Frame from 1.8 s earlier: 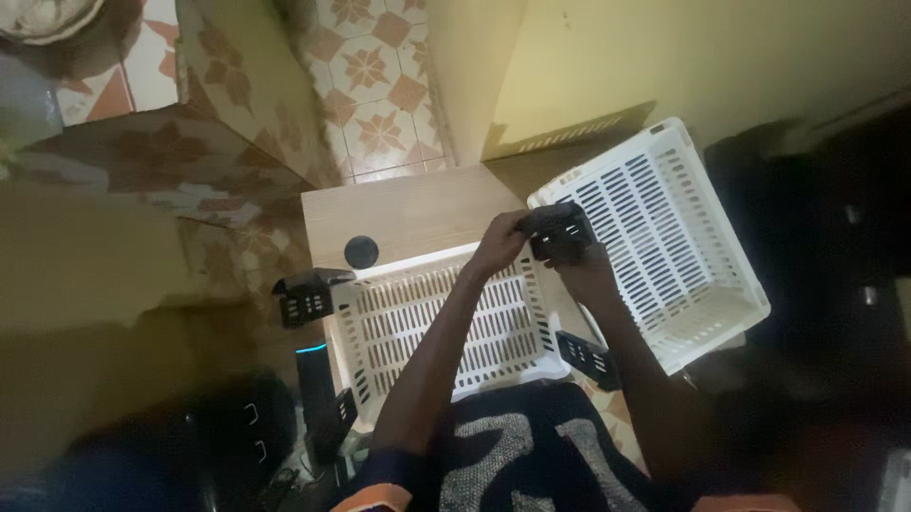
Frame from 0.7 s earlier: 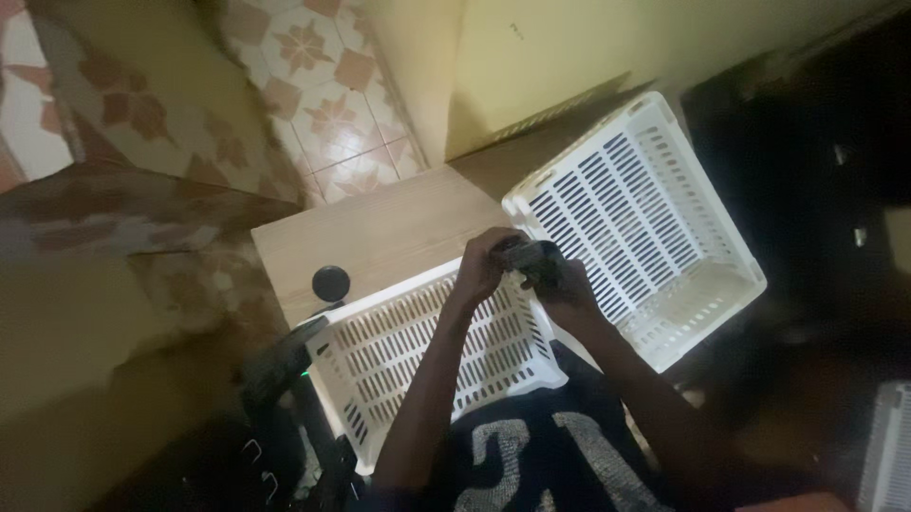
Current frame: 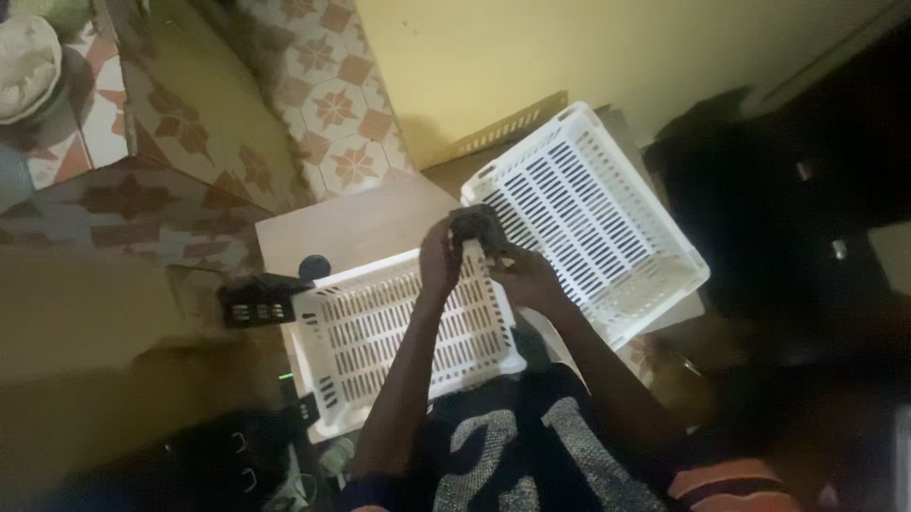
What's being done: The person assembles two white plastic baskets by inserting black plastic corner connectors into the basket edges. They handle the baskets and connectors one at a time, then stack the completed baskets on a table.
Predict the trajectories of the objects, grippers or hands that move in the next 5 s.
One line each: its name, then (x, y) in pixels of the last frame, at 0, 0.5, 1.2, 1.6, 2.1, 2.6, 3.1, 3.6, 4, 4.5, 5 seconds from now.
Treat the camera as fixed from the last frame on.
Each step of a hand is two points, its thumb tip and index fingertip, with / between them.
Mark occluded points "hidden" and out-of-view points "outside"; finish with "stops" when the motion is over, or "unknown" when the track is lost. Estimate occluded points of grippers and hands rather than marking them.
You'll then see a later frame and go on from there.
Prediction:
white slotted plastic basket: (587, 223) (584, 226) (622, 216) (637, 261) (625, 289) (465, 363) (304, 426) (290, 400) (220, 425) (176, 437) (203, 407)
left hand: (461, 234)/(450, 210) (473, 350)/(480, 364) (600, 338)/(554, 307) (635, 353)/(614, 337) (639, 400)/(612, 377) (499, 452)/(467, 430) (359, 469)/(367, 444) (343, 446)/(364, 422) (313, 497)/(325, 475) (175, 480)/(120, 464) (218, 459)/(199, 422)
right hand: (490, 275)/(491, 252) (664, 231)/(672, 214) (694, 263)/(700, 245) (717, 291)/(706, 275) (726, 279)/(713, 270) (595, 274)/(585, 244) (352, 316)/(338, 285) (276, 310)/(260, 283) (198, 334)/(172, 317) (171, 342)/(143, 327) (158, 335)/(145, 316)

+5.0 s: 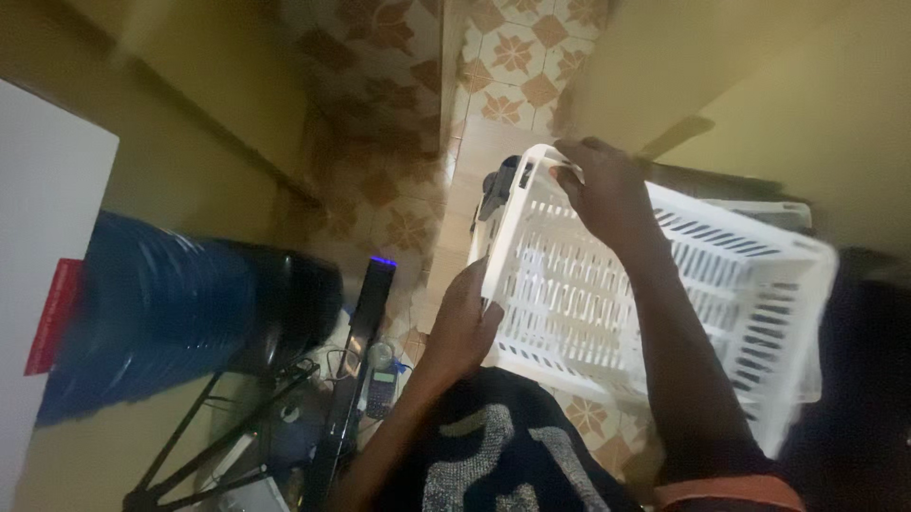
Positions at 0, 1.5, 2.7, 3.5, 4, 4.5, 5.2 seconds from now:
white slotted plastic basket: (648, 292) (643, 311) (608, 291) (603, 309) stops
black L-shaped corner connector: hidden hidden outside outside (800, 303) (832, 314) outside
left hand: (492, 308)/(486, 262) (530, 200)/(538, 169) (795, 360)/(832, 274) (785, 339)/(843, 263) (782, 341)/(836, 270) (775, 336)/(841, 268) (723, 314)/(696, 222)
right hand: (555, 173)/(558, 148) (538, 197)/(545, 176) (738, 282)/(765, 243) (727, 290)/(741, 270) (754, 284)/(746, 292) (766, 305)/(756, 292) (790, 234)/(779, 215)

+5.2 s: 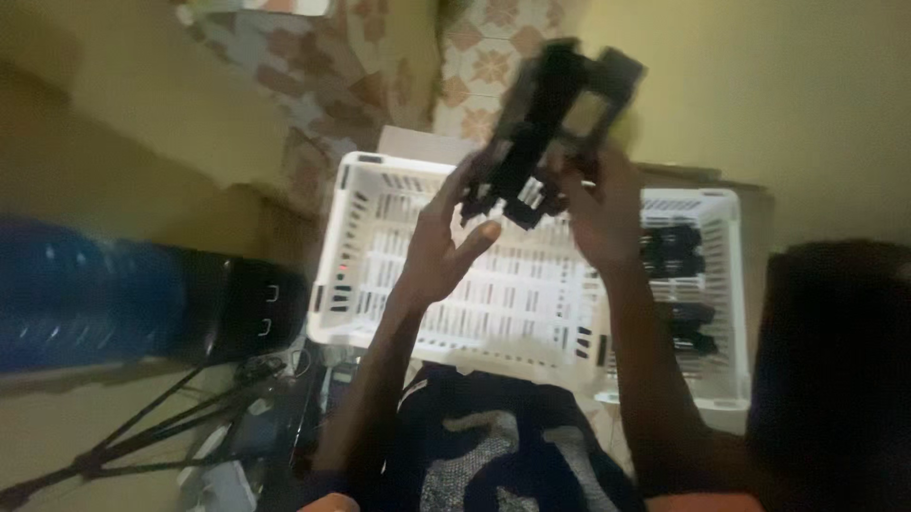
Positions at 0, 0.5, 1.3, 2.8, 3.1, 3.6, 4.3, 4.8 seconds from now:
black L-shaped corner connector: (548, 135) (273, 127) (342, 112) (351, 113) (376, 108) stops
black L-shaped corner connector: (686, 327) (686, 327) (686, 327) (686, 327) (686, 327) (686, 327) (661, 315) (690, 306)
left hand: (495, 226)/(474, 156) (310, 154)/(304, 152) (371, 165)/(377, 165) (374, 160)/(362, 128) (376, 198)/(354, 211) (623, 344)/(619, 326) (643, 344)/(645, 272) (627, 305)/(639, 268)
right hand: (564, 158)/(565, 147) (350, 168)/(352, 147) (388, 164)/(391, 152) (376, 143)/(394, 138) (471, 195)/(490, 169) (669, 300)/(678, 290) (661, 331)/(654, 328) (676, 320)/(671, 314)

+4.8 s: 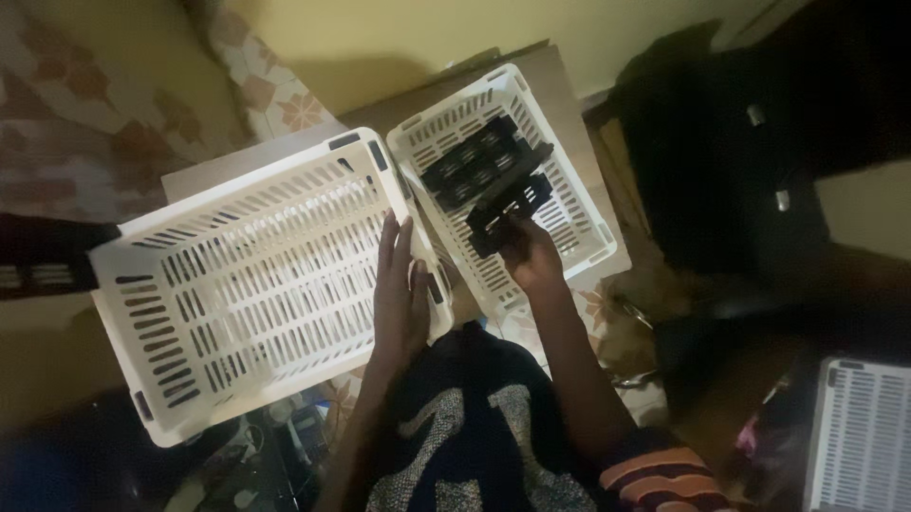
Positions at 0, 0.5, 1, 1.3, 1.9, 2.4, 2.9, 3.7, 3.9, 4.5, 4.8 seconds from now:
black L-shaped corner connector: (510, 202) (447, 111) (350, 102) (369, 94) (384, 110) (376, 123) (374, 141) (260, 148) stops
flat black slotted connector: (478, 174) (478, 174) (478, 174) (478, 174) (478, 174) (478, 174) (478, 174) (478, 174) (478, 174) (500, 173) (502, 189)
left hand: (420, 261)/(408, 220) (389, 198)/(351, 140) (355, 116)/(358, 112) (372, 105)/(381, 96) (387, 126)/(397, 114) (365, 139)/(383, 108) (360, 159)/(373, 117) (354, 167)/(323, 119) (384, 212)/(363, 185) (478, 299)/(432, 262) (484, 300)/(432, 259)
right hand: (518, 216)/(512, 213) (463, 150)/(471, 125) (371, 148)/(371, 121) (376, 147)/(385, 131) (381, 151)/(388, 123) (388, 162)/(403, 146) (380, 168)/(388, 158) (449, 178)/(454, 163) (498, 168)/(496, 166) (492, 205)/(503, 197) (500, 196)/(492, 195)

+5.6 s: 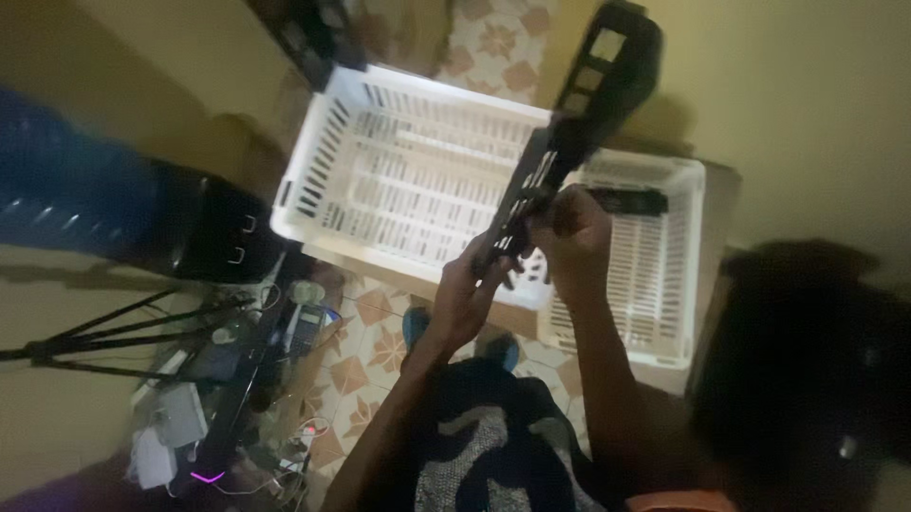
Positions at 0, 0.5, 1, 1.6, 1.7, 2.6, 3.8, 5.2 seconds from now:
flat black slotted connector: (518, 202) (250, 153) (204, 135) (214, 146) (207, 144) (210, 144) (289, 183) (289, 183)
flat black slotted connector: (626, 202) (626, 202) (626, 202) (626, 202) (626, 202) (626, 202) (626, 202) (645, 285)
left hand: (510, 263)/(507, 228) (292, 209)/(263, 174) (256, 181)/(275, 197) (263, 194)/(276, 182) (262, 191)/(280, 180) (241, 163)/(259, 163) (565, 334)/(560, 299) (602, 323)/(606, 258)
right hand: (530, 220)/(542, 204) (202, 193)/(212, 135) (151, 157)/(183, 101) (95, 99)/(135, 120) (90, 92)/(131, 121) (109, 84)/(144, 120) (630, 284)/(622, 280) (665, 277)/(653, 263)

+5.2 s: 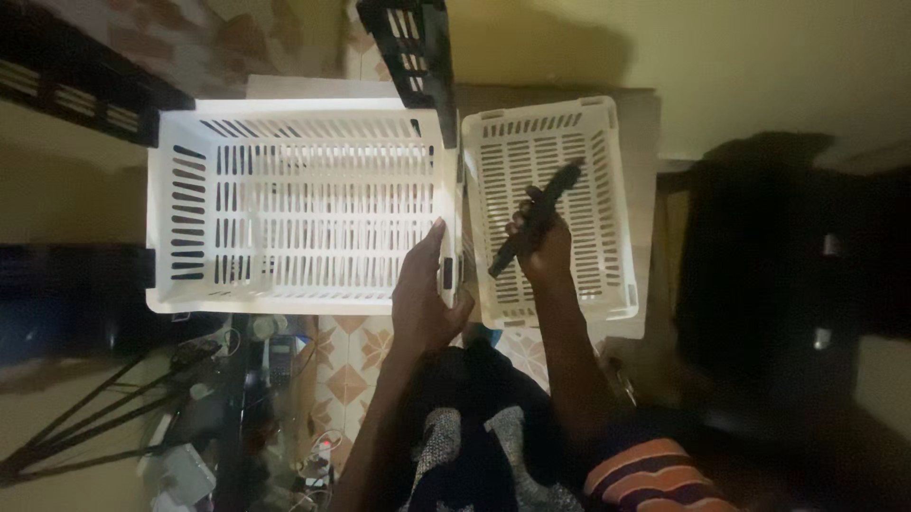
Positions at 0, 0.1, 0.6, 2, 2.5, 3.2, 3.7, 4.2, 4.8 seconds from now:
white slotted plastic basket: (548, 210) (548, 210) (548, 210) (548, 210) (548, 210) (548, 210) (562, 231) (583, 318) (417, 436)
flat black slotted connector: (537, 216) (536, 211) (533, 243) (459, 278) (458, 303) (465, 309) stops
left hand: (465, 287)/(435, 221) (462, 292)/(430, 225) (461, 320)/(427, 251) (453, 318)/(436, 251) (447, 334)/(436, 263) (455, 348)/(431, 284) (478, 343)/(460, 301) (446, 376)/(446, 344) (275, 500)/(300, 449)
right hand: (548, 201)/(532, 192) (550, 205)/(536, 192) (512, 243)/(528, 213) (439, 275)/(444, 261) (432, 278)/(436, 282) (525, 338)/(541, 325) (528, 334)/(540, 320) (570, 429)/(574, 425) (513, 454)/(525, 445)

